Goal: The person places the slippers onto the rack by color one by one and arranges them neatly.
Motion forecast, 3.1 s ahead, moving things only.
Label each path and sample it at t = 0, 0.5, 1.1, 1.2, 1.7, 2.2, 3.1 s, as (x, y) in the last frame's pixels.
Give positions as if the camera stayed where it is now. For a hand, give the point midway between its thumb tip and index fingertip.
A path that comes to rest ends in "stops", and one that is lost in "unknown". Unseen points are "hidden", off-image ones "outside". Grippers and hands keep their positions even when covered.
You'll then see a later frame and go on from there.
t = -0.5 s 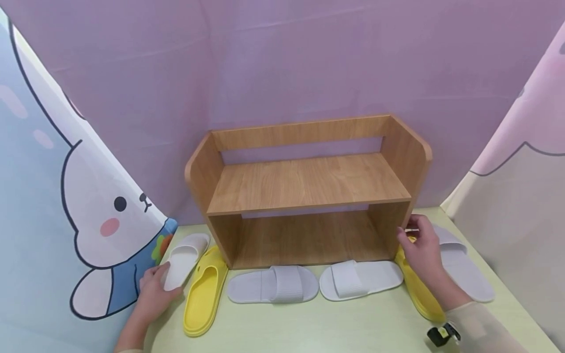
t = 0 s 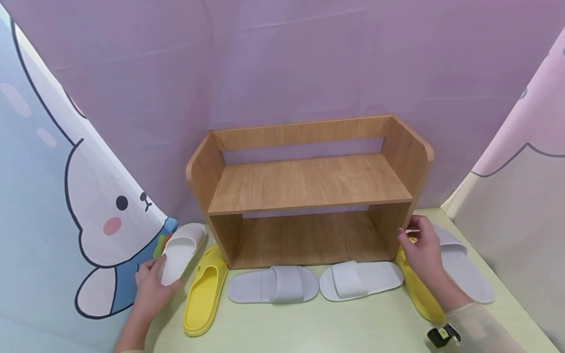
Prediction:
white slipper: (182, 254) (179, 245) (177, 230) (175, 228) (171, 221) (162, 210) (159, 188)
left hand: (170, 270) (167, 261) (167, 246) (167, 245) (163, 237) (154, 227) (153, 210)

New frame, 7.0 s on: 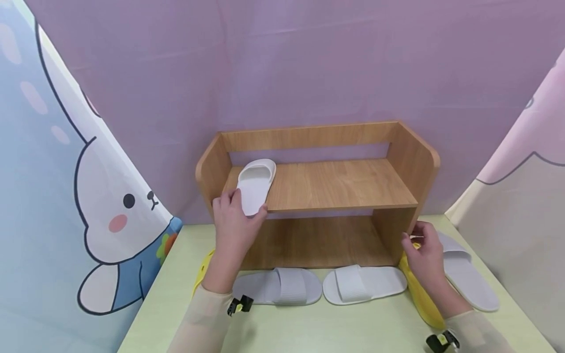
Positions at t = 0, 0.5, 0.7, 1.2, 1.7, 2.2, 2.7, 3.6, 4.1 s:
left hand: (251, 199) (252, 200) (251, 201) (235, 213) (220, 223) (217, 227) (221, 232) stops
right hand: (406, 231) (406, 230) (406, 230) (407, 231) (407, 231) (407, 231) (407, 231) (406, 237) (394, 260)

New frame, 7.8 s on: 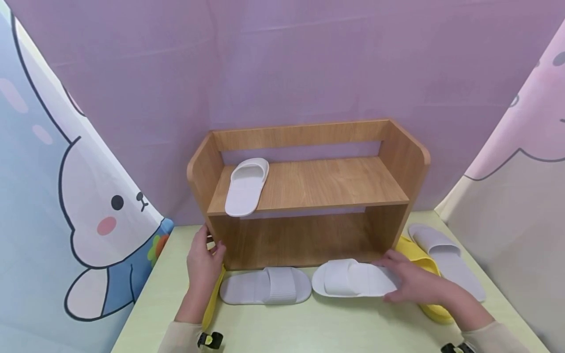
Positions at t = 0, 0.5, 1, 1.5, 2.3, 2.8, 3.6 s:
white slipper: (355, 278) (345, 269) (333, 252) (328, 238) (320, 212) (313, 195) (304, 176)
right hand: (375, 284) (363, 272) (355, 259) (351, 248) (341, 224) (331, 207) (315, 185)

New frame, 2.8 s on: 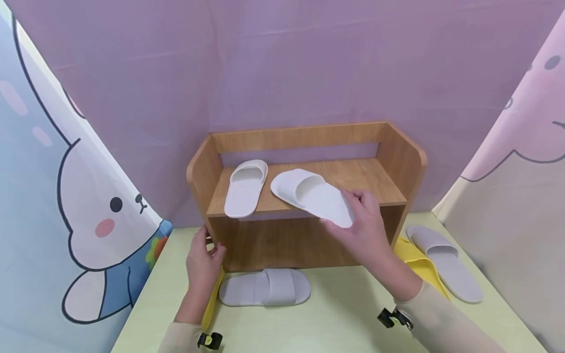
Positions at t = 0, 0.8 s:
white slipper: (312, 196) (302, 177)
right hand: (330, 207) (314, 187)

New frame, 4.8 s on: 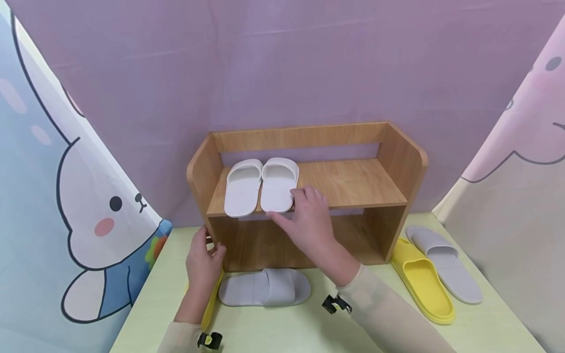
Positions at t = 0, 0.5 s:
right hand: (278, 206) (292, 213)

